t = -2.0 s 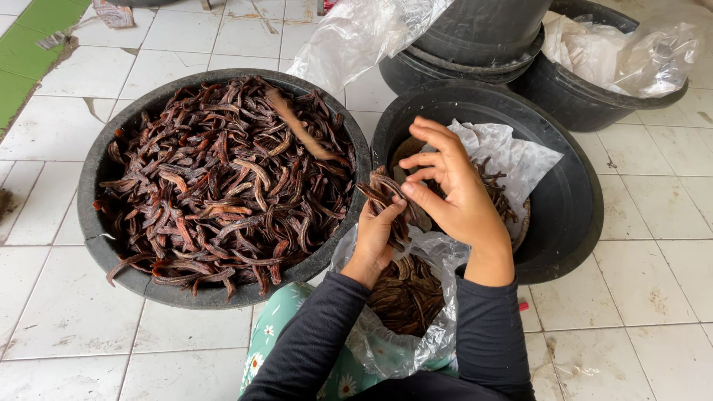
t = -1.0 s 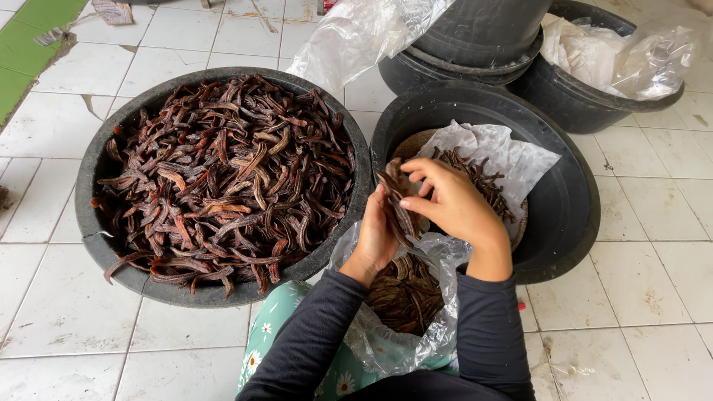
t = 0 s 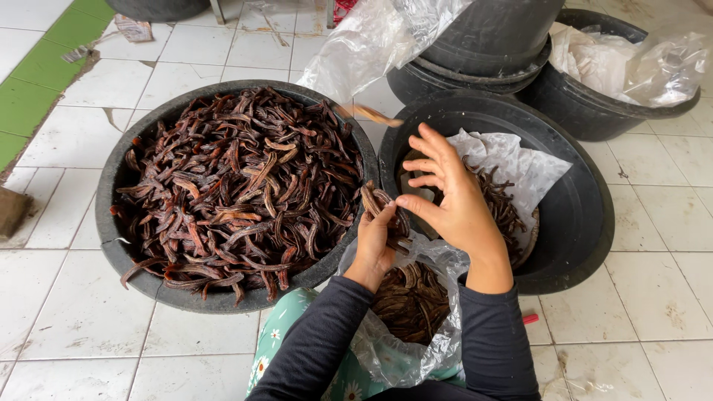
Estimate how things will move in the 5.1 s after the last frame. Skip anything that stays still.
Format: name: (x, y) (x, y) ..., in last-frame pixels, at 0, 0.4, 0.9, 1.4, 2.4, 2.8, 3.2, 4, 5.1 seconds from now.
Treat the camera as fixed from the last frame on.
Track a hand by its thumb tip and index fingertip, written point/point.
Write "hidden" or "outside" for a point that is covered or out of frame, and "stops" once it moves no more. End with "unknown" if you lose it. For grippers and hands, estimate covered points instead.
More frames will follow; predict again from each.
clear plastic bag of dried banana strips: (408, 307) (408, 307) (408, 307) (408, 307) (408, 307) (408, 307) (408, 307) (408, 307) (423, 291)
handful of dried banana strips: (384, 212) (386, 200) (378, 210) (376, 197) (394, 192) (379, 199) (382, 195) hidden hidden
tan dried banana strip: hidden hidden hidden hidden hidden hidden (405, 181) (394, 209) hidden
left hand: (391, 201)/(389, 198) (400, 196)/(396, 191) (354, 196)/(379, 191) (365, 191)/(376, 184) (391, 194)/(395, 192) (381, 192)/(384, 189) (376, 184)/(386, 180) (270, 152)/(212, 134) (417, 264)/(421, 247)
right hand: (403, 198)/(422, 135) (406, 207)/(406, 190) (396, 204)/(399, 153) (413, 224)/(405, 214) (405, 198)/(409, 177) (395, 195)/(404, 145) (408, 202)/(412, 178) (403, 228)/(398, 209) (450, 293)/(441, 258)

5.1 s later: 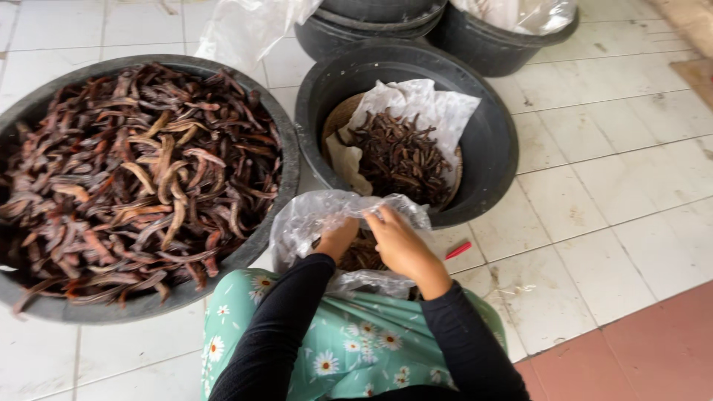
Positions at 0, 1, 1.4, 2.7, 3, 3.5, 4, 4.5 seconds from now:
clear plastic bag of dried banana strips: (354, 245) (362, 258) (365, 259) (375, 261) (345, 267) stops
handful of dried banana strips: hidden hidden hidden hidden (358, 223) (332, 211) (314, 210) (310, 211)
left hand: (356, 221)/(358, 204) (356, 225)/(356, 215) (357, 231)/(354, 220) (342, 241)/(350, 225) (348, 229)/(351, 204) (328, 216)/(334, 191) (319, 209)/(315, 197) (305, 207)/(304, 198)
right hand: (380, 241)/(367, 210) (373, 243)/(367, 219) (369, 244)/(368, 220) (385, 224)/(380, 202) (380, 238)/(372, 199) (364, 226)/(365, 212) (365, 197)/(355, 194) (416, 151)/(417, 136)

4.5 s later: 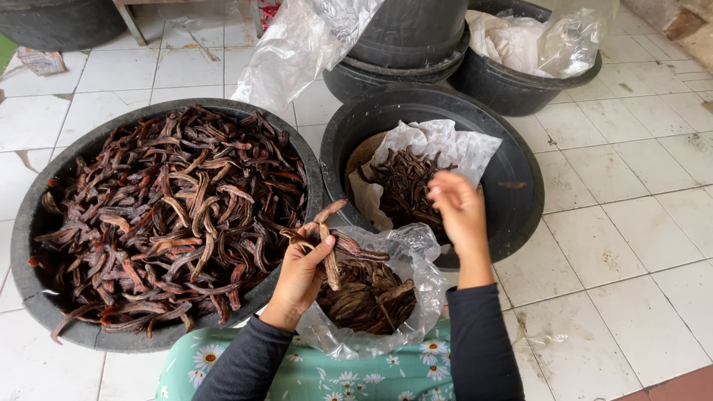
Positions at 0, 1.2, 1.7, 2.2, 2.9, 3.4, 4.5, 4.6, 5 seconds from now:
handful of dried banana strips: (331, 243) (323, 237) (322, 241) (318, 242) (319, 234) (326, 230) (276, 236) hidden hidden
thin brown dried banana strip: (330, 211) (333, 209) (337, 209) (358, 218) hidden hidden hidden hidden hidden
pale curved dried banana strip: hidden hidden hidden hidden hidden (341, 222) (354, 211) stops
pale curved dried banana strip: hidden hidden hidden hidden hidden (357, 209) (369, 200) stops
left hand: (327, 238)/(326, 230) (329, 237)/(327, 225) (333, 238)/(332, 229) (335, 240)/(332, 236) (333, 223)/(330, 205) (338, 235)/(335, 212) (273, 232)/(275, 219) (248, 204)/(245, 199) (342, 237)/(343, 224)
right hand: (433, 186)/(433, 171) (360, 241)/(356, 228) (426, 193)/(443, 166) (378, 226)/(373, 209) (344, 265)/(345, 229) (350, 253)/(351, 234) (368, 238)/(365, 223) (369, 240)/(366, 225) (362, 243)/(363, 228)

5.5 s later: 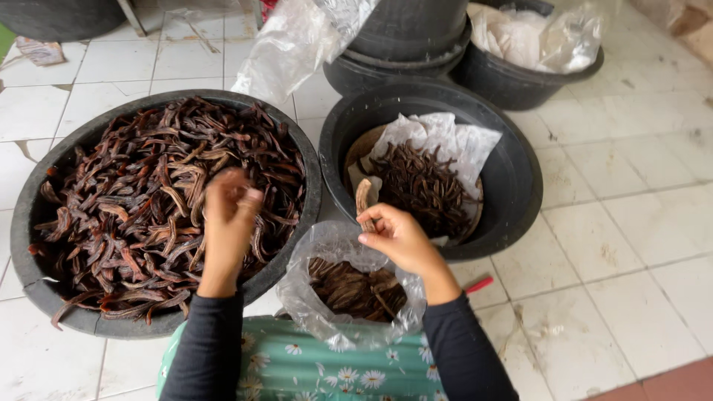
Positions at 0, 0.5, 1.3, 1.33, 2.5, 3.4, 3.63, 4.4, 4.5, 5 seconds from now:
left hand: (259, 190)/(243, 173) (333, 280)/(332, 272) (333, 287)/(331, 279) (333, 287)/(331, 280) (340, 283)/(340, 281) (342, 280)/(341, 278) (342, 275)/(345, 267) (351, 272)/(356, 267) (345, 268)/(350, 260) (345, 261)/(357, 252)
right hand: (361, 237)/(359, 220) (411, 207)/(423, 182) (394, 216)/(399, 197) (394, 215)/(399, 197) (399, 207)/(403, 194) (406, 214)/(404, 199) (375, 295)/(362, 289) (369, 274)/(363, 242) (369, 264)/(368, 232) (361, 235)/(367, 216)

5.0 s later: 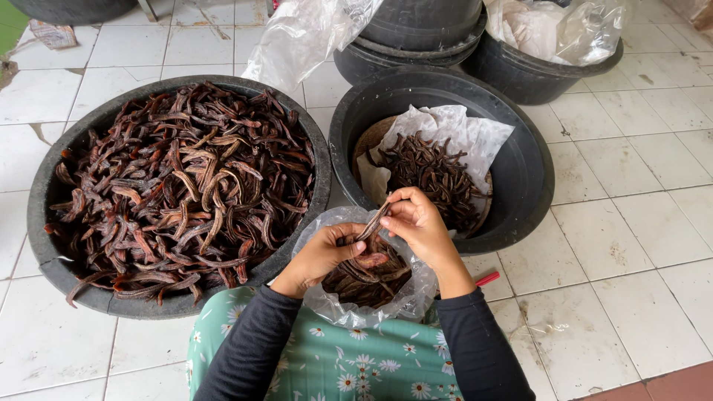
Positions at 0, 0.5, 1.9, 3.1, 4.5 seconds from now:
handful of dried banana strips: (367, 243) (366, 239) (365, 246) (348, 223) (342, 234)
left hand: (367, 244)/(378, 236) (359, 241)/(368, 233) (354, 228)/(368, 222) (333, 212)/(349, 199) (348, 244)/(347, 203)
right hand: (383, 220)/(389, 202) (390, 214)/(386, 196) (376, 247)/(377, 238) (388, 221)/(382, 213) (388, 228)/(378, 216)

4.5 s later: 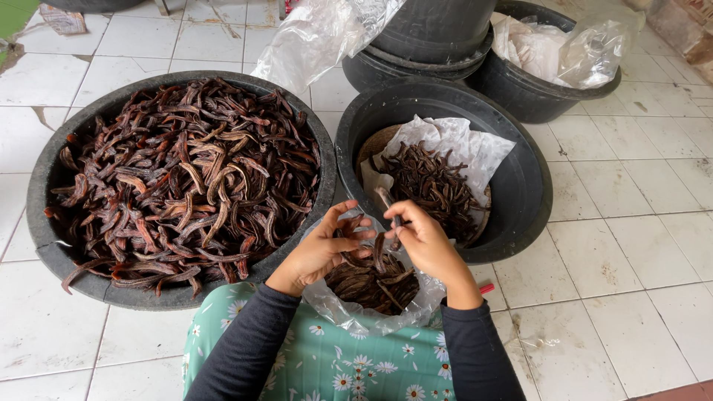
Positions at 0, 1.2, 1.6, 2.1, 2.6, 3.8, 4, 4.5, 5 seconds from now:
clear plastic bag of dried banana strips: (372, 278) (372, 278) (372, 278) (372, 278) (372, 278) (376, 293) (371, 290) (372, 278) (376, 282)
dark curved dried banana strip: (389, 207) (383, 206) (369, 191) (316, 188) hidden hidden hidden hidden hidden
left hand: (357, 243)/(357, 203) (189, 147)/(164, 135) (371, 242)/(375, 209) (323, 191)/(332, 186) (323, 202)/(301, 175) (372, 258)/(370, 253) (381, 284)/(383, 281) (354, 276)/(360, 264) (394, 258)/(377, 243)
right hand: (396, 229)/(387, 218) (396, 226)/(390, 216) (382, 216)/(377, 205) (365, 229)/(368, 212) (367, 271)/(350, 258) (357, 289)/(347, 278) (350, 290)/(342, 277) (344, 286)/(333, 277) (354, 285)/(345, 281)

